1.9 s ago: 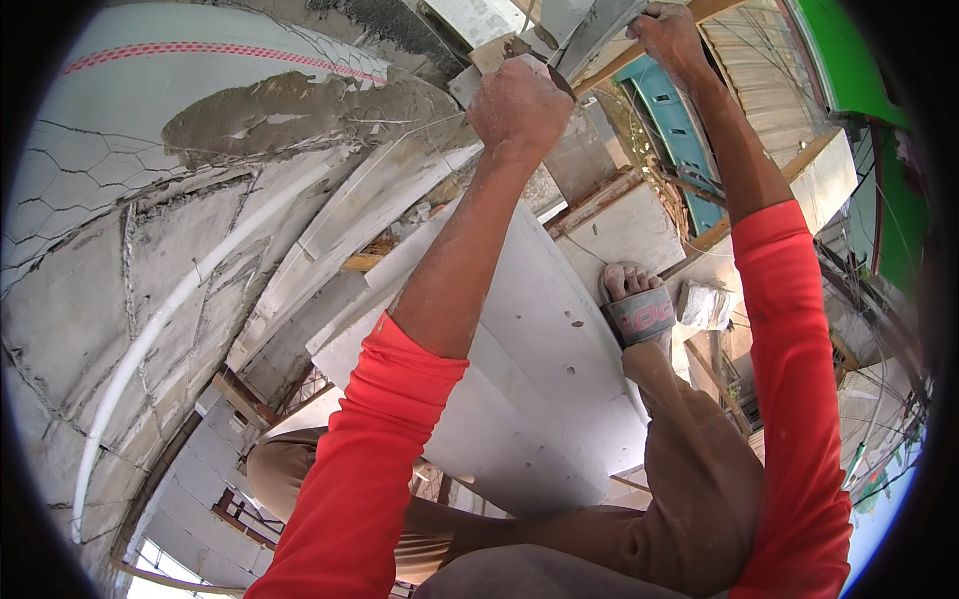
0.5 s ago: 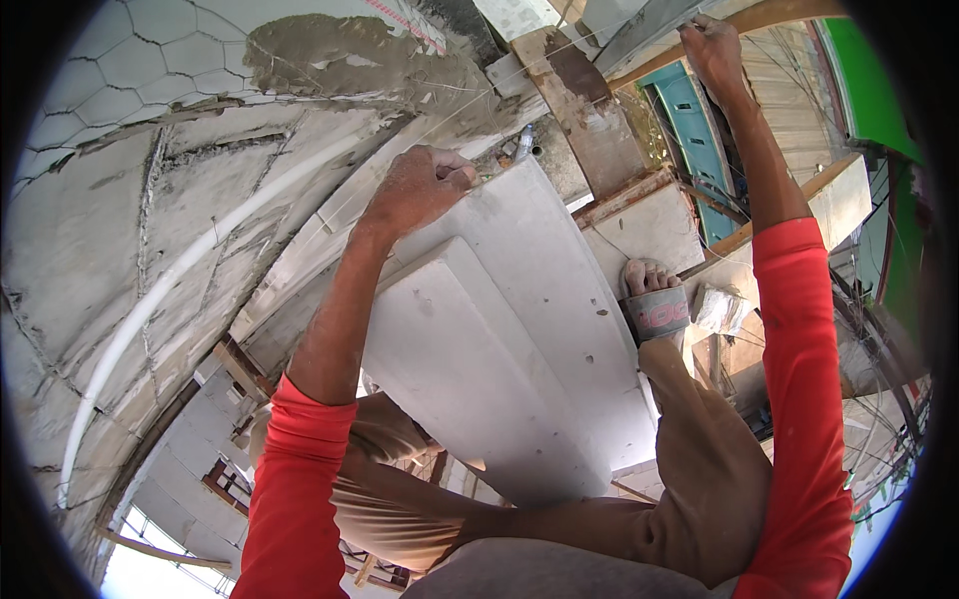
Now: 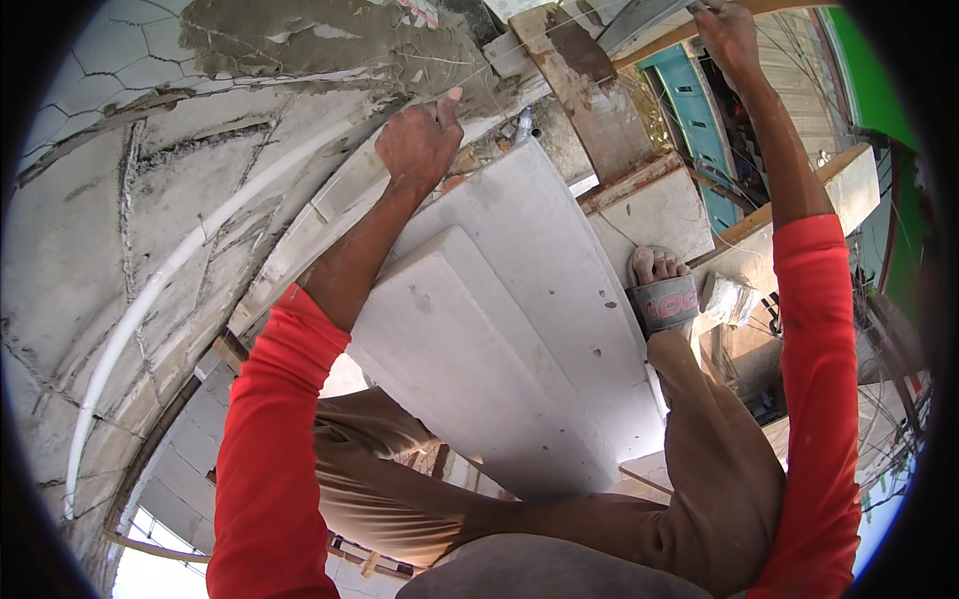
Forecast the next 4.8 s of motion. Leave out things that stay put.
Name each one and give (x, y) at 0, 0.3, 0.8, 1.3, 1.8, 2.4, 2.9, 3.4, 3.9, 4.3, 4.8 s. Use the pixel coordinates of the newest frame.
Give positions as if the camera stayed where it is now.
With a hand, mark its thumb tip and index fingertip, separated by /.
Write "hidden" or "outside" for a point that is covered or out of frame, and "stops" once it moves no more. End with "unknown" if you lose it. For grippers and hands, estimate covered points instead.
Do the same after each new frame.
thin white string line: (487, 67) (481, 70) (478, 77) (465, 90) (478, 88) (473, 82) (472, 77) (479, 72) (499, 71) (559, 44) (563, 50)
left hand: (457, 95)/(433, 132) (455, 95)/(442, 132) (477, 104)/(473, 147) (430, 105)/(428, 113) (460, 93)/(453, 114) (448, 95)/(435, 107) (445, 101)/(434, 109) (430, 128)/(408, 115) (527, 150)/(488, 132) (598, 167)/(567, 134) (579, 136)/(572, 145)
right hand: (699, 8)/(693, 11) (697, 7)/(697, 13) (694, 3)/(693, 11) (695, 9)/(689, 10) (699, 7)/(706, 20) (695, 6)/(706, 23) (691, 3)/(696, 18) (693, 8)/(690, 7) (686, 3)/(690, 10) (689, 2)/(697, 14) (688, 38)/(695, 33)

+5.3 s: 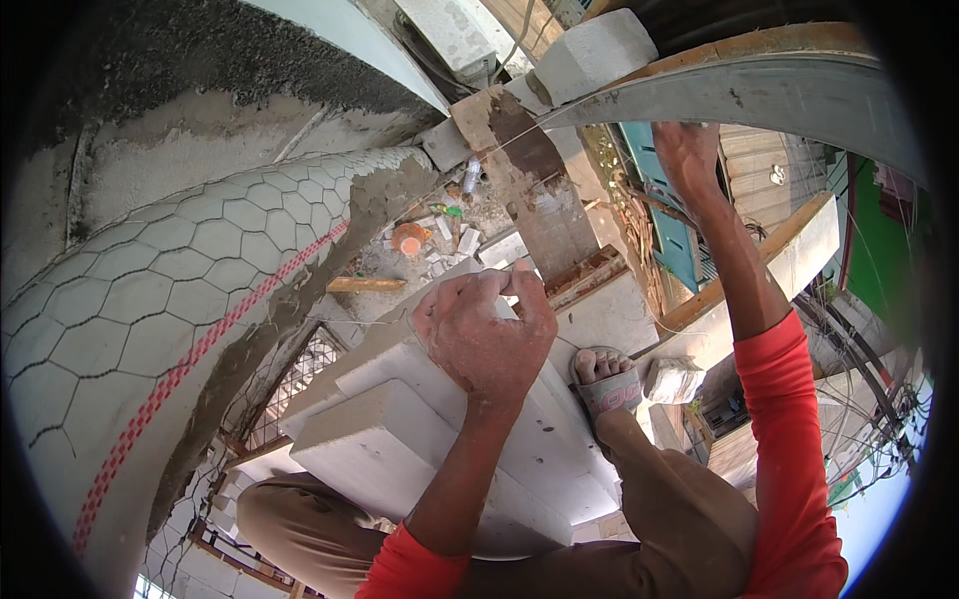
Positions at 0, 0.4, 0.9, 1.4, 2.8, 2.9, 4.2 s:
thin white string line: (509, 142) (529, 201) (513, 215) (532, 195) (648, 115) (645, 111) (613, 52)
left hand: (517, 270)/(512, 290) (516, 261)/(507, 281) (520, 261)/(514, 285) (523, 253)/(509, 261) (657, 118)/(617, 88) (658, 118)/(613, 86) (573, 18)/(571, 32)
right hand: (652, 105)/(655, 107) (662, 91)/(656, 102) (651, 99)/(646, 88) (651, 107)/(645, 96) (654, 130)/(648, 126) (645, 128)/(637, 112) (656, 43)/(607, 36)

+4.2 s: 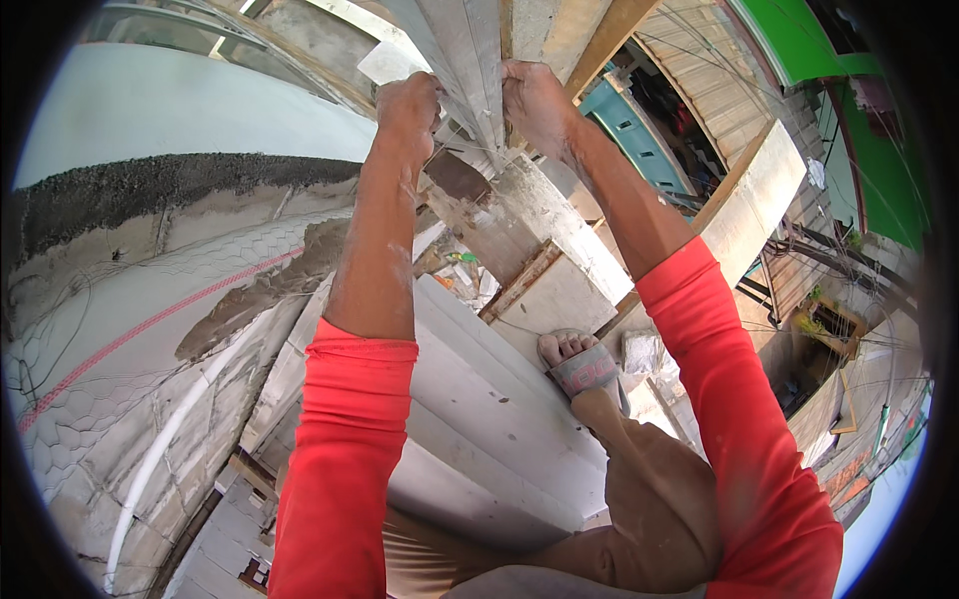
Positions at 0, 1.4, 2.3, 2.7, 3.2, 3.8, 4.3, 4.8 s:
white block wound with string: (647, 353) (647, 353) (650, 336) (659, 367) (559, 312) (562, 320) (557, 302) (537, 302)
thin white string line: (472, 87) (493, 209) (526, 224) (545, 208) (517, 212) (515, 220) (515, 234) (533, 102)
left hand: (436, 74)/(440, 85) (440, 134)/(445, 131) (651, 349)/(641, 312) (646, 381)/(654, 343) (560, 336)/(550, 301) (580, 336)/(553, 321) (548, 303)/(531, 303) (498, 239)/(488, 241)
right hand: (492, 66)/(464, 77) (558, 99)/(561, 105) (563, 107)/(564, 108) (575, 107)/(581, 105) (610, 107)/(611, 101) (611, 110)/(604, 99) (608, 105)/(603, 97) (601, 113)/(596, 111)

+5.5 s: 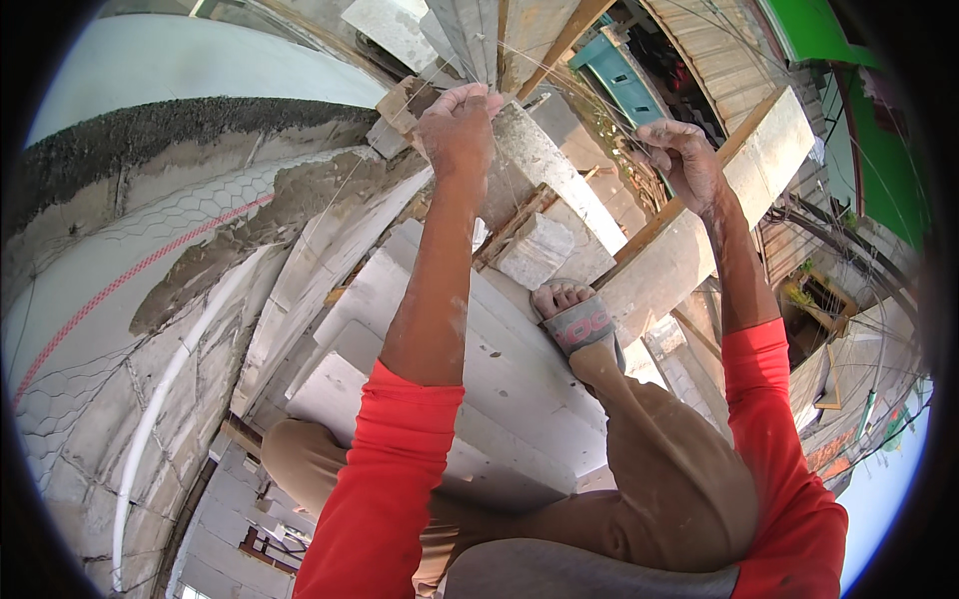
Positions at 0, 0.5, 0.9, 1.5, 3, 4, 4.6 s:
thin white string line: (554, 75) (513, 161) (505, 94) (492, 91) (497, 77) (474, 92) (482, 71)
left hand: (480, 92)/(481, 91) (502, 82)/(507, 80) (491, 87)/(494, 88) (484, 96)/(483, 91) (488, 73)/(492, 64) (429, 72)/(436, 83) (454, 70)/(447, 77)
right hand: (652, 136)/(641, 134) (539, 213)/(522, 218) (537, 107)/(519, 97) (507, 104)/(493, 76) (508, 87)/(507, 89) (502, 85)/(501, 85) (516, 81)/(515, 79)

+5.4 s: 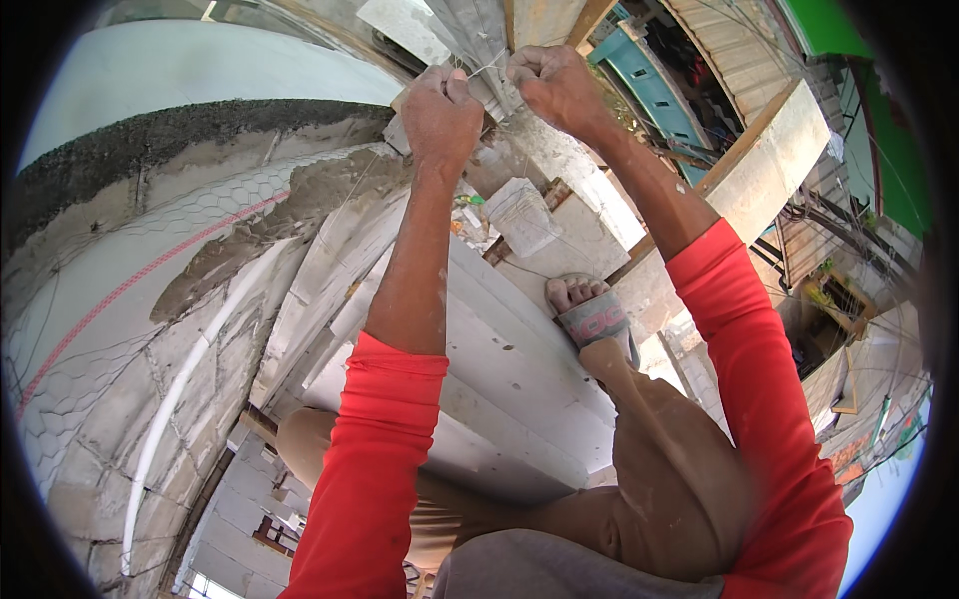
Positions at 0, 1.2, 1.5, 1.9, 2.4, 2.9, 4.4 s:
white block wound with string: (520, 217) (498, 173) (496, 170) (495, 171) (502, 173) hidden hidden
thin white string line: (485, 67) (486, 66) (481, 78) (490, 65) (497, 80) (494, 82) (501, 98)
left hand: (463, 73)/(458, 84) (470, 69)/(462, 74) (472, 66)/(462, 69) (468, 67)/(458, 75) (488, 74)/(495, 76) (488, 79)/(497, 79) (500, 113)/(510, 109)
right hand: (516, 73)/(517, 77) (516, 86)/(504, 82) (500, 92)/(492, 92) (524, 75)/(513, 70) (504, 98)/(499, 96) (492, 75)/(485, 82) (500, 93)/(499, 93)

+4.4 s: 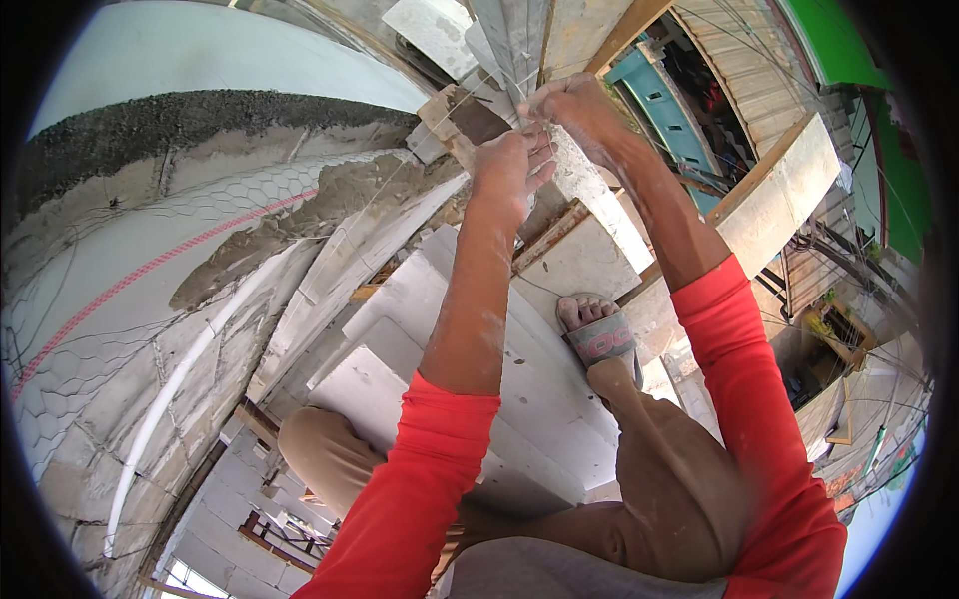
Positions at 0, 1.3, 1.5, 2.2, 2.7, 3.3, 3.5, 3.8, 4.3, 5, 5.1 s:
thin white string line: (529, 117) (521, 101) (511, 95) (516, 92) (516, 98) (510, 106) (468, 176) (478, 181) (522, 134) (507, 136) (507, 136)
left hand: (527, 132)/(536, 129) (508, 116)/(518, 108) (500, 102)/(509, 97) (517, 109)/(511, 90) (524, 116)/(523, 113) (514, 139)/(498, 122) (441, 219)/(424, 196) (451, 252)/(432, 232) (543, 205)/(472, 175) (385, 345)/(362, 333) (385, 344)/(362, 335)
right hand: (529, 112)/(527, 112) (530, 98)/(528, 104) (517, 98)/(521, 105) (511, 90)/(510, 100) (516, 99)/(516, 104) (509, 94)/(519, 104) (503, 97)/(520, 101) (500, 94)/(520, 99) (542, 128)/(569, 106) (535, 226)/(516, 173) (540, 229)/(516, 176)

